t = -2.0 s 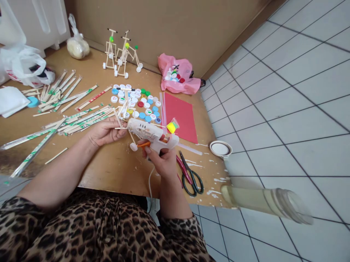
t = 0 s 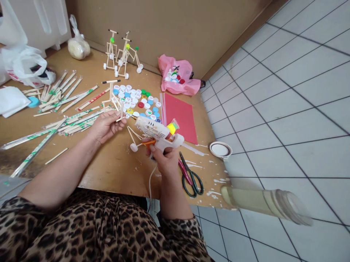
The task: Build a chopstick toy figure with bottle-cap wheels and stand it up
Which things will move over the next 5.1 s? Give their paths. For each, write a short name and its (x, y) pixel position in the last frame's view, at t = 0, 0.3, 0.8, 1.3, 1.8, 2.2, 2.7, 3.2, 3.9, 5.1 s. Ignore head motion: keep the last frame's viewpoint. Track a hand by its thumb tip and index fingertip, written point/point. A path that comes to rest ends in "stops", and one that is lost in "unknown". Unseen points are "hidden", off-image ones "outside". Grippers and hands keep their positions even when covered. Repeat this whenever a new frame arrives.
white hot glue gun: (157, 132) (157, 133) (153, 136) (152, 135) (149, 137) (152, 136) (151, 136) (151, 136) (150, 136) (157, 133)
chopstick figure frame with handlebar and yellow cap: (115, 104) (116, 105) (115, 105) (115, 105) (114, 104) (114, 104) (114, 105) (114, 105) (114, 105) (122, 113)
left hand: (126, 114)/(122, 116) (128, 112)/(123, 117) (130, 112)/(124, 119) (130, 112)/(125, 119) (128, 111)/(123, 118) (127, 111)/(123, 118) (129, 111)/(124, 118) (128, 112)/(124, 117) (128, 111)/(124, 117) (128, 122)/(125, 124)

